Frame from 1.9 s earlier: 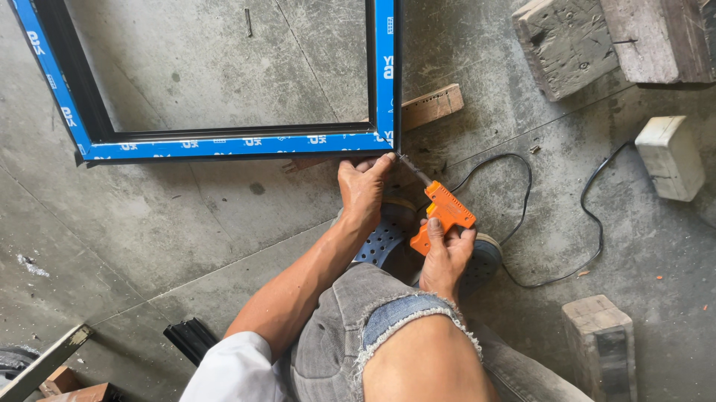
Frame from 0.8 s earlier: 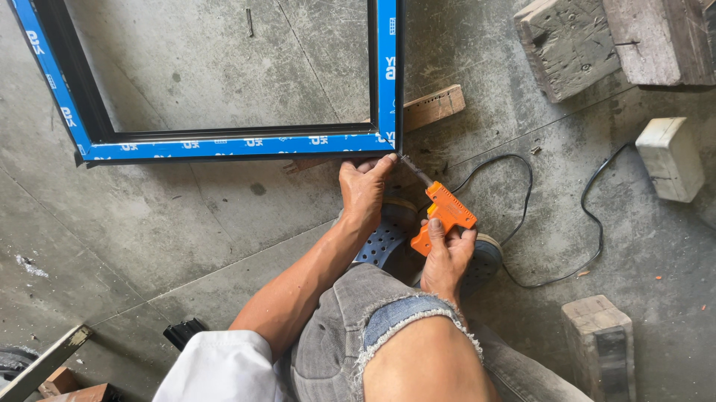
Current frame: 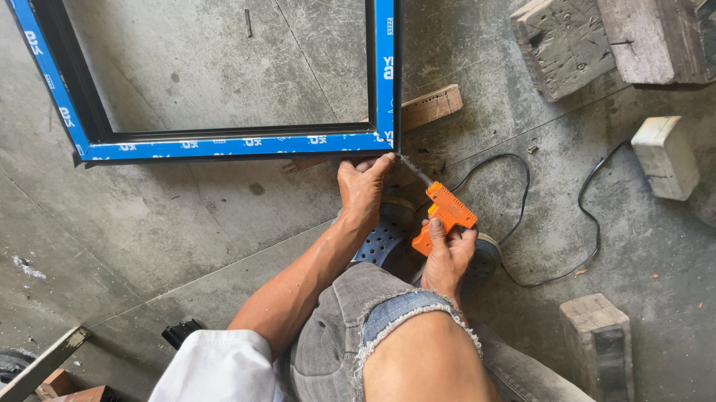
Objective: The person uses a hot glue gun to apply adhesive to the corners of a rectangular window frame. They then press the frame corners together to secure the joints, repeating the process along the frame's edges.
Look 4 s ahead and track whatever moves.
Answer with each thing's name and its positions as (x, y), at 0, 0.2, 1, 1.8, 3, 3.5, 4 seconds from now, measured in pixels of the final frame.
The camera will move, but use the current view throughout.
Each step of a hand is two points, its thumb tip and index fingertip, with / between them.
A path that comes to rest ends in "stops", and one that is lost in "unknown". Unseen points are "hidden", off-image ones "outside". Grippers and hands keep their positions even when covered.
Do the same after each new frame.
orange glue gun: (447, 209) (448, 208) (474, 179) (457, 144) stops
right hand: (432, 218)/(455, 213) (432, 217)/(455, 212) (463, 184)/(479, 183) (402, 140)/(400, 142) (403, 151)/(402, 152) (400, 157)/(393, 158) (401, 155)/(397, 153)

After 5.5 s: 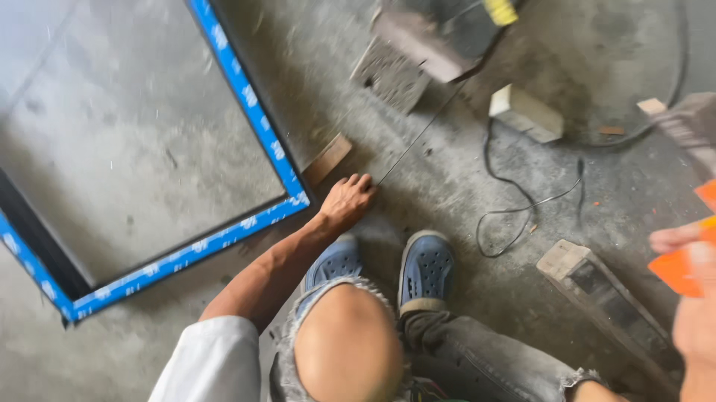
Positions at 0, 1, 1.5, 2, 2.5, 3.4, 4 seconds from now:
orange glue gun: (696, 251) (573, 78) (562, 76) (568, 76) (553, 81) stops
left hand: (364, 196)/(369, 196) (470, 62)/(438, 71) (458, 56)/(428, 67) stops
right hand: (694, 247)/(693, 213) (549, 95)/(559, 83) (539, 94)/(549, 82) (543, 91)/(549, 83) (530, 97)/(537, 89) stops

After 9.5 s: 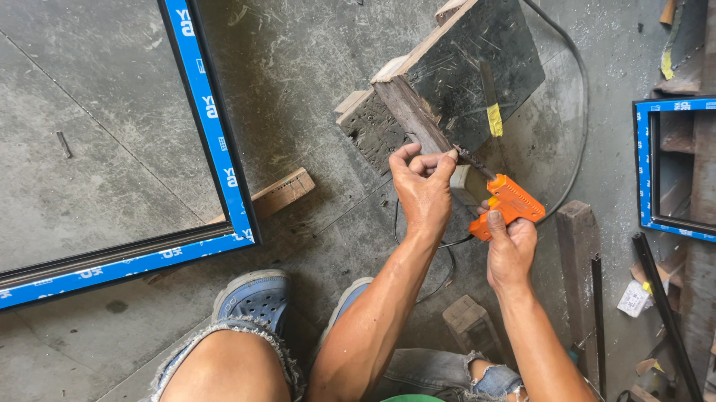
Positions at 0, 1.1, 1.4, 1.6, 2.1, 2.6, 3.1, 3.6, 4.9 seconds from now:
orange glue gun: (512, 201) (512, 201) (512, 201) (512, 201) (529, 205) (515, 205) (548, 240) (614, 298) (491, 281)
white power strip: (469, 185) (469, 185) (469, 185) (469, 185) (469, 185) (469, 185) (469, 185) (469, 185) (468, 224)
left hand: (453, 155)/(420, 146) (453, 155)/(419, 146) (452, 154)/(418, 146) (453, 155)/(419, 145) (453, 155)/(419, 146) (455, 155)/(425, 146) (434, 172)/(434, 179) (446, 197)/(448, 222) (468, 220)/(443, 215)
right hand: (491, 207)/(495, 197) (491, 207)/(495, 198) (491, 207)/(495, 198) (490, 207)/(495, 198) (510, 212)/(513, 199) (493, 212)/(497, 203) (516, 240)/(545, 238) (582, 292)/(614, 306) (470, 260)/(483, 264)

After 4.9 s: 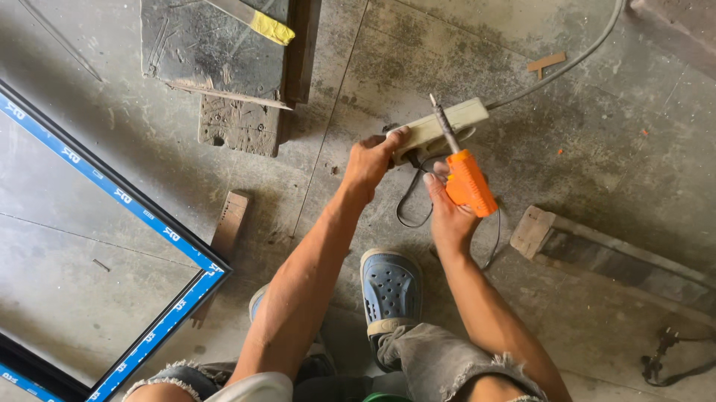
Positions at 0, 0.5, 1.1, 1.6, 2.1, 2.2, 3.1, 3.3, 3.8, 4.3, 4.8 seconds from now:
orange glue gun: (470, 183) (463, 193) (437, 195) (521, 202) (383, 204) (332, 215) (307, 259) (305, 259) (301, 258) stops
white power strip: (439, 130) (446, 142) (436, 148) (399, 118) (373, 133) stops
left hand: (410, 130)/(400, 139) (406, 151)/(406, 171) (400, 159)/(399, 179) (363, 125)/(350, 120) (289, 296)/(294, 296) (274, 289)/(275, 295) (226, 261)/(231, 263) stops
right hand: (427, 175)/(447, 169) (426, 181)/(446, 185) (409, 186)/(435, 185) (506, 201)/(511, 186) (374, 223)/(391, 187) (336, 235)/(330, 179) (303, 266)/(316, 240) (300, 265)/(313, 239) (296, 266)/(310, 240) stops

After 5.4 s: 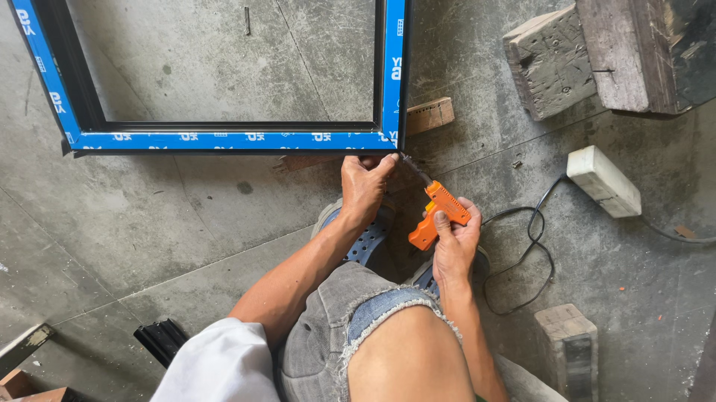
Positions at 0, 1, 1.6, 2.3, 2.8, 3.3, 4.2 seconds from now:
left hand: (396, 156)/(391, 159) (407, 134)/(412, 136) (407, 131)/(409, 128) (411, 133)/(412, 131) (412, 162)/(417, 155) (393, 160)/(377, 159) (397, 157)/(379, 158)

